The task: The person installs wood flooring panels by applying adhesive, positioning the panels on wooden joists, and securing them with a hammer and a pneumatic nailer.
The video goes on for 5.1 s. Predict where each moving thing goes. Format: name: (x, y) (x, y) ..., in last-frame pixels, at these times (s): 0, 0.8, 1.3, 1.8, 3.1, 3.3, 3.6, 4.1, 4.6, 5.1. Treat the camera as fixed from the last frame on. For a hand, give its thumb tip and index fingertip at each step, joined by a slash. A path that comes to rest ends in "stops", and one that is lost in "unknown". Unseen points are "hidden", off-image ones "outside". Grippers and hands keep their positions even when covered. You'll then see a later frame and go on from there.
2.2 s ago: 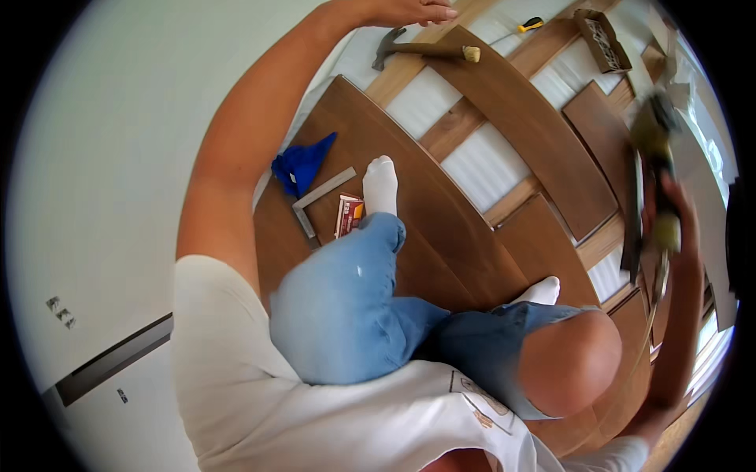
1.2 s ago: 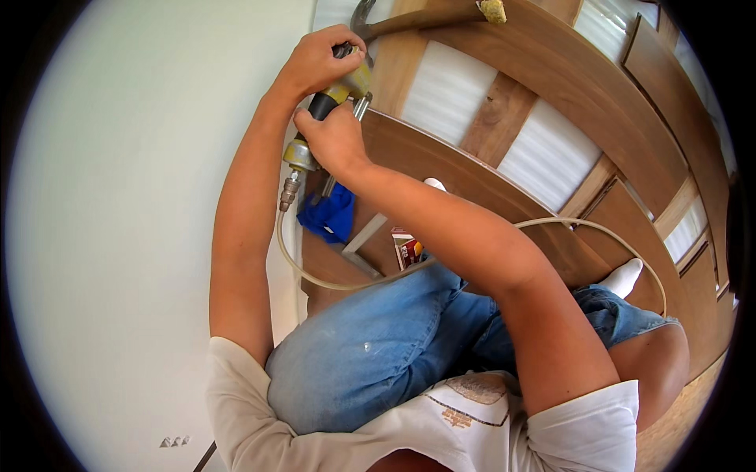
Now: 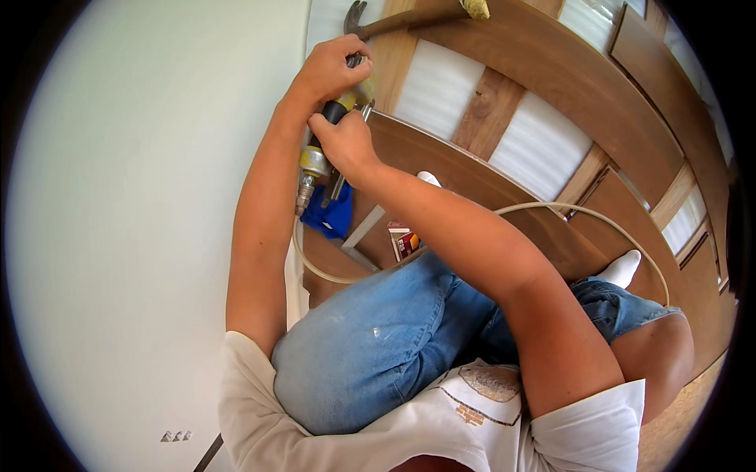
yellow-green pneumatic nailer: (338, 112) (679, 180) (676, 276) (675, 233) (678, 245) stops
claw hammer with wooden handle: (408, 19) (383, 19) outside outside outside stops
brown wood flooring panel: (579, 80) (579, 80) (579, 80) (579, 80) (580, 84) (563, 104) (547, 115) (484, 107) (466, 105) (465, 110)
left hand: (367, 64)/(366, 59) (355, 45)/(355, 12) (358, 3)/outside outside (527, 89)/(575, 43) (493, 113)/(550, 61) (543, 88)/(531, 49) (496, 52)/(461, 53) (481, 43)/(441, 54) (482, 51)/(451, 59)
right hand: (311, 119)/(336, 125) (657, 209)/(708, 133) (656, 287)/(689, 281) (658, 246)/(687, 235) (671, 184)/(661, 182) (684, 208)/(678, 196) (670, 257)/(666, 231) (605, 202)/(609, 220) (600, 164)/(603, 150) (599, 163)/(603, 151)

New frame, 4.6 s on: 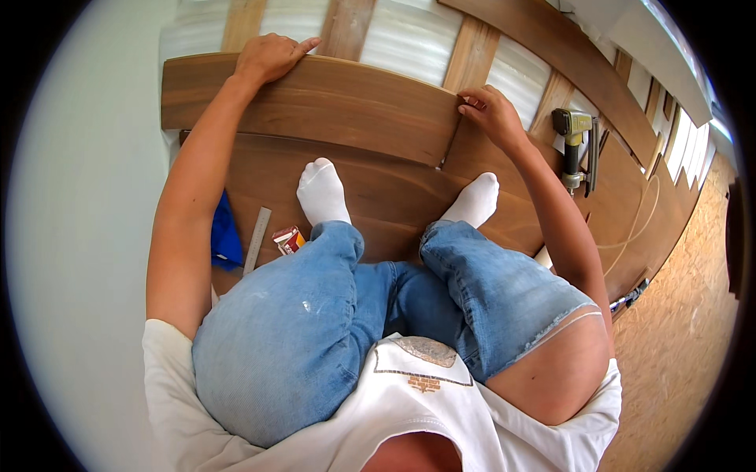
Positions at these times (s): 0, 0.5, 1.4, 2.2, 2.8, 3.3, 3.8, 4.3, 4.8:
claw hammer with wooden handle: outside outside outside outside (235, 18) (258, 47) (285, 38) (442, 56) (451, 68)
brown wood flooring panel: (319, 103) (322, 108) (330, 105) (302, 93) (321, 106) stops
left hand: (318, 40)/(286, 63) (321, 46)/(297, 65) (288, 52)/(284, 56) (199, 85)/(186, 84) (197, 74)/(184, 82) (198, 79)/(186, 88) (200, 78)/(186, 86) (195, 80)/(180, 87) (190, 84)/(171, 92)
right hand: (463, 108)/(463, 95) (463, 108)/(465, 97) (471, 109)/(471, 98) outside (349, 6)/outside (349, 36)/(335, 14) (384, 31)/(373, 6) (489, 67)/(473, 43) (484, 79)/(470, 52)

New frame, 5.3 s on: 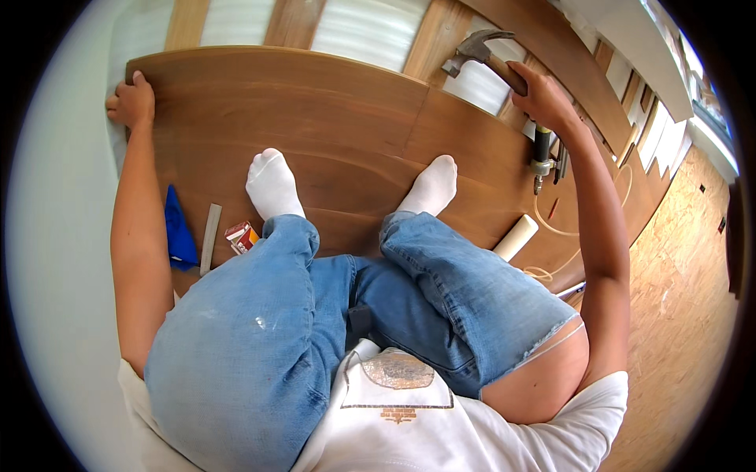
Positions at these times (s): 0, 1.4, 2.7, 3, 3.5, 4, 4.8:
claw hammer with wooden handle: (507, 74) (446, 37) (448, 39) (452, 44) (397, 10) outside outside
blue cloth: (180, 236) (161, 230) (307, 132) (367, 114) (216, 104) (148, 213) (150, 206)
left hand: (139, 73)/(121, 86) (178, 233)/(157, 227) (325, 173)/(344, 155) (386, 155)/(406, 138) (256, 115)/(256, 90) (173, 203)/(159, 196) (236, 156)/(211, 133)
right hand: (518, 97)/(511, 64) (458, 59)/(452, 31) (441, 58)/(445, 27) (440, 60)/(444, 30) (396, 30)/(393, 2) outside (280, 1)/outside

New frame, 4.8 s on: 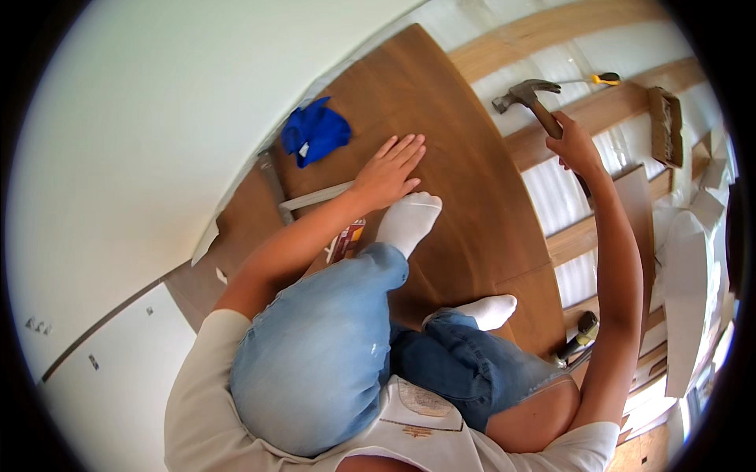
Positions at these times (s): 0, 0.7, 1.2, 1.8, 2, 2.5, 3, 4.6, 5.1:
yellow-green pneumatic nailer: (580, 339) (580, 339) (580, 339) (585, 341) (581, 340) (650, 269) (477, 29) (481, 40) (500, 16)
claw hammer with wooden handle: (549, 124) (598, 112) stops
left hand: (414, 182)/(421, 148) (387, 151)/(384, 147) (412, 136)/(386, 138) (409, 136)/(388, 142) (413, 139)/(394, 142) (493, 168)/(471, 185) (410, 24)/(416, 46) (380, 33)/(382, 43) (428, 34)/(426, 38)
right hand: (549, 140)/(549, 119) (603, 191)/(603, 182) (546, 263)/(545, 253) (566, 335)/(591, 345) (562, 338)/(590, 339) (630, 293)/(618, 283) (441, 24)/(449, 36) (448, 28)/(438, 52) (468, 15)/(471, 32)

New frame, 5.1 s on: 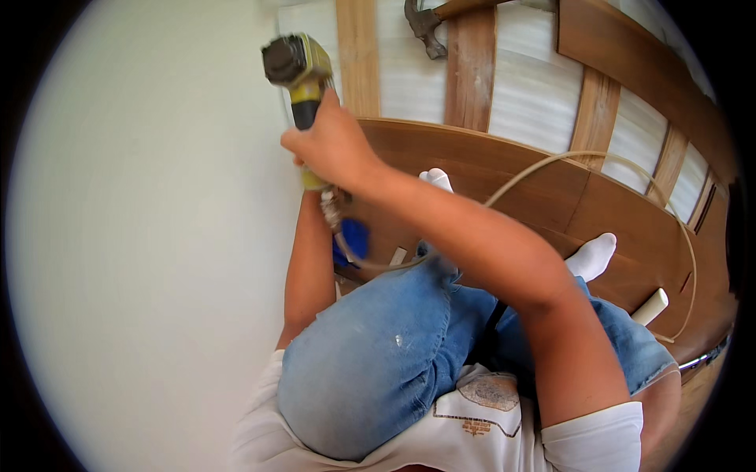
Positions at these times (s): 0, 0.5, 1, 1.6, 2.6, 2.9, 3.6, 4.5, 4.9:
yellow-green pneumatic nailer: (306, 100) (468, 158) (469, 155) (464, 157) (592, 193) (590, 193) (632, 190) (687, 273) (681, 268)
claw hammer with wooden handle: (446, 14) (446, 14) (446, 14) (446, 14) (446, 14) (446, 14) (446, 14) (476, 9) outside
left hand: (318, 133)/(327, 126) (487, 175)/(484, 172) (487, 182)/(487, 181) (491, 184)/(499, 185) (468, 234)/(473, 228) (467, 231)/(472, 224) (465, 226)/(472, 219) (430, 42)/(433, 8) (390, 11)/outside
right hand: (296, 130)/(321, 116) (481, 162)/(485, 176) (478, 163)/(476, 160) (479, 165)/(481, 164) (617, 206)/(605, 196) (611, 206)/(604, 194) (637, 212)/(643, 182) (667, 257)/(689, 278) (660, 257)/(681, 278)

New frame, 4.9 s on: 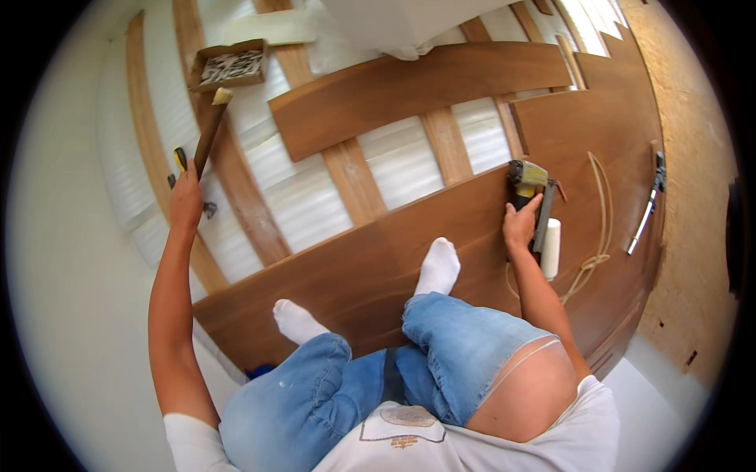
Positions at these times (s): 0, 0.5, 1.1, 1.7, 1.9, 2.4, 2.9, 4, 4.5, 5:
claw hammer with wooden handle: (206, 144) (200, 145) (199, 132) (179, 175) (179, 175) (179, 175) (179, 175) (179, 175) (179, 175) hidden
white glue squeeze bottle: (550, 249) (550, 249) (550, 249) (570, 235) (589, 207) (381, 152) (263, 201) (200, 267) (216, 258) (417, 162)
left hand: (196, 179)/(193, 156) (190, 174)/(189, 153) (178, 167)/(179, 149) (268, 146)/(263, 140) (254, 166)/(251, 164) (330, 320)/(328, 315) (332, 317)/(327, 315) (330, 320)/(326, 312) (329, 318)/(327, 309) (323, 321)/(322, 312)
right hand: (512, 205)/(545, 197) (510, 204)/(542, 196) (528, 216)/(552, 207) (559, 244)/(572, 234) (586, 204)/(587, 195) (392, 132)/(391, 126) (264, 201)/(267, 179) (201, 275)/(194, 252) (219, 264)/(214, 243) (421, 171)/(418, 153)

